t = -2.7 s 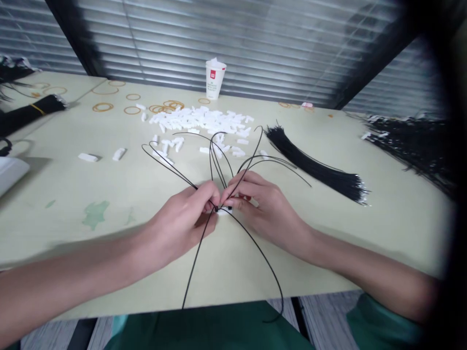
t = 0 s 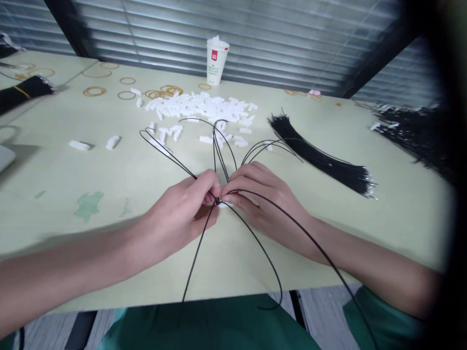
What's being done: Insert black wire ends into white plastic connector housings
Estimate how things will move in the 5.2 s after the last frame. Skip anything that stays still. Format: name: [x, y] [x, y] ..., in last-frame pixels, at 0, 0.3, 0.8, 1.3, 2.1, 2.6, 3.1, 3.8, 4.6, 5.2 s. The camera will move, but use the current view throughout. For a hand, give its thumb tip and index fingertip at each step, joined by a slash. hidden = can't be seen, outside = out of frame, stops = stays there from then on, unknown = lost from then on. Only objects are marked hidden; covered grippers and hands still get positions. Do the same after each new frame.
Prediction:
black wire harness with white connector: [221, 199] [221, 200] [214, 172] [247, 198] [221, 138] [362, 109] hidden hidden hidden hidden
white plastic connector housing: [269, 146] [269, 146] [269, 146] [269, 146] [269, 146] [269, 146] [269, 146] [263, 145] [212, 197] [213, 193]
left hand: [211, 208]/[216, 199] [212, 211]/[217, 200] [205, 189]/[196, 163] [226, 229]/[246, 199] [148, 131]/[138, 101] [139, 122]/[137, 120] [149, 133]/[146, 127] [152, 134]/[153, 129] [209, 198]/[217, 196] [211, 195]/[216, 192]
right hand: [229, 195]/[224, 198] [226, 196]/[226, 203] [241, 205]/[254, 185] [210, 219]/[207, 195] [307, 107]/[289, 123] outside/[430, 87] unknown

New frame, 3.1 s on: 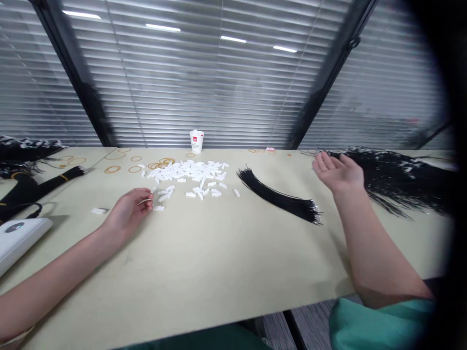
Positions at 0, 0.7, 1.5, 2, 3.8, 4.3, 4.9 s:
white plastic connector housing: [236, 193] [232, 195] [192, 238] [194, 236] [200, 243] stops
pair of black wires: hidden hidden hidden hidden [280, 156] [246, 173] [241, 186]
left hand: [152, 196]/[150, 192] [154, 197]/[155, 194] [192, 240]/[198, 237] [194, 238]/[198, 235] unknown

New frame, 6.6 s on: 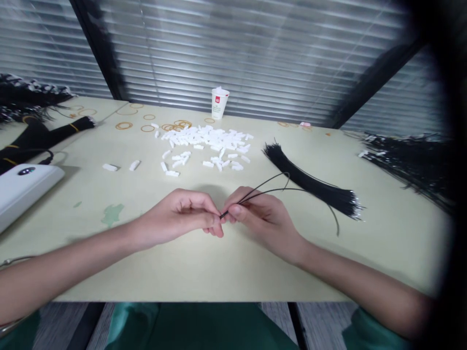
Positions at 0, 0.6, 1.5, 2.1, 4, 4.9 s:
pair of black wires: [276, 185] [281, 186] [284, 186] [291, 197] [380, 306] [233, 300]
left hand: [220, 220]/[221, 228] [218, 212]/[223, 221] [221, 221]/[222, 225] [219, 222]/[220, 229] [217, 287]/[222, 299] [204, 279]/[244, 274]
right hand: [229, 213]/[226, 224] [245, 202]/[239, 214] [240, 208]/[235, 216] [236, 212]/[229, 219] [247, 324]/[241, 324] [243, 288]/[239, 286]

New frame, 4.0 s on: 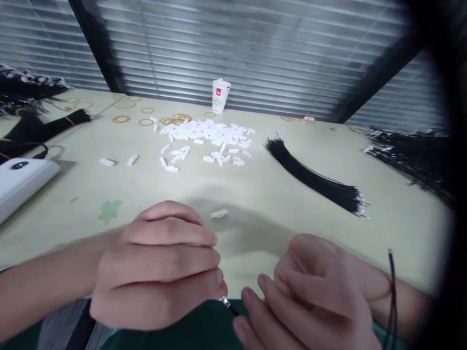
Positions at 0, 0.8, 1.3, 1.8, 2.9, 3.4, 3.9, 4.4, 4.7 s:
white plastic connector housing: [219, 214] [219, 214] [219, 214] [219, 214] [219, 214] [221, 217] [230, 225] [227, 226] [226, 227]
pair of black wires: [393, 311] [233, 302] [336, 243] [322, 210] [314, 201] [302, 218] [308, 218] [304, 227] [303, 232]
left hand: [215, 287]/[221, 300] [202, 280]/[244, 276] [221, 241]/[231, 244] [215, 233]/[230, 230] [220, 224]/[224, 222] [213, 218]/[218, 206] [222, 229]/[223, 203] [219, 233]/[226, 210] [221, 229]/[228, 213]
right hand: [246, 325]/[240, 323] [243, 288]/[239, 285] [246, 242]/[239, 244] [244, 221]/[242, 220] [238, 212]/[234, 214] [233, 205]/[231, 205] [234, 214]/[235, 214] [232, 219]/[234, 218] [232, 220]/[233, 221]

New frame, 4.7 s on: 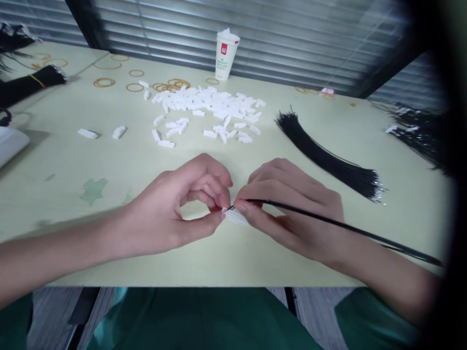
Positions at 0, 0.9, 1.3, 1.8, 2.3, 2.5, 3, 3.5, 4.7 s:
white plastic connector housing: [235, 216] [234, 222] [235, 227] [233, 233] [231, 223] [232, 224] [234, 225] [233, 228] [245, 257]
pair of black wires: [339, 224] [336, 184] [339, 225] [295, 274] [328, 196] [327, 195] [326, 196] [323, 202] [249, 139]
left hand: [225, 215]/[235, 196] [222, 223]/[231, 205] [221, 226]/[229, 198] [222, 227]/[226, 205] [220, 223]/[221, 191] [220, 223]/[222, 191] [221, 226]/[222, 193] [220, 227]/[224, 193] [218, 243]/[229, 241]
right hand: [239, 205]/[241, 205] [235, 209]/[235, 207] [237, 214]/[236, 217] [228, 220]/[226, 219] [237, 212]/[237, 208] [234, 217]/[242, 214] [232, 216]/[248, 217] [232, 217]/[238, 218] [322, 99]/[292, 95]

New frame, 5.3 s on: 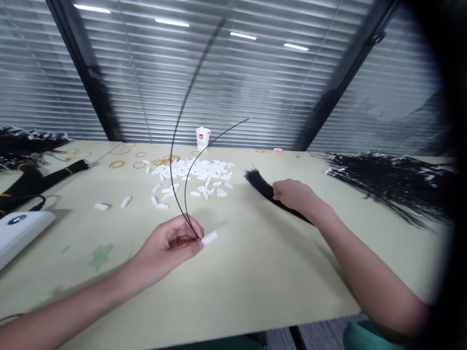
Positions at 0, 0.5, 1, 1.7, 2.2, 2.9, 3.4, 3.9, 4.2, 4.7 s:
white plastic connector housing: [209, 238] [206, 236] [209, 245] [208, 253] [211, 252] [213, 258] [212, 255] [211, 262] stops
pair of black wires: [181, 165] [188, 177] [205, 197] [213, 198] [220, 197] [226, 202] [234, 206] [239, 213] stops
single black wire: hidden [275, 177] [247, 185] [232, 225] [255, 209] [267, 233] [270, 229] [266, 232] stops
left hand: [205, 241]/[200, 240] [206, 241]/[200, 238] [208, 251]/[205, 246] [209, 255]/[210, 252] [209, 255]/[207, 252] [208, 262]/[212, 261] [202, 258]/[204, 241] [203, 265]/[200, 245] [204, 266]/[205, 255] [204, 267]/[202, 246]
right hand: [279, 196]/[281, 199] [277, 164]/[275, 167] [248, 185]/[248, 188] [210, 244]/[208, 251] [237, 208]/[214, 217] [211, 233]/[205, 235] [211, 246]/[211, 246] [210, 255]/[213, 256] [209, 255]/[213, 256] [210, 254]/[218, 258]

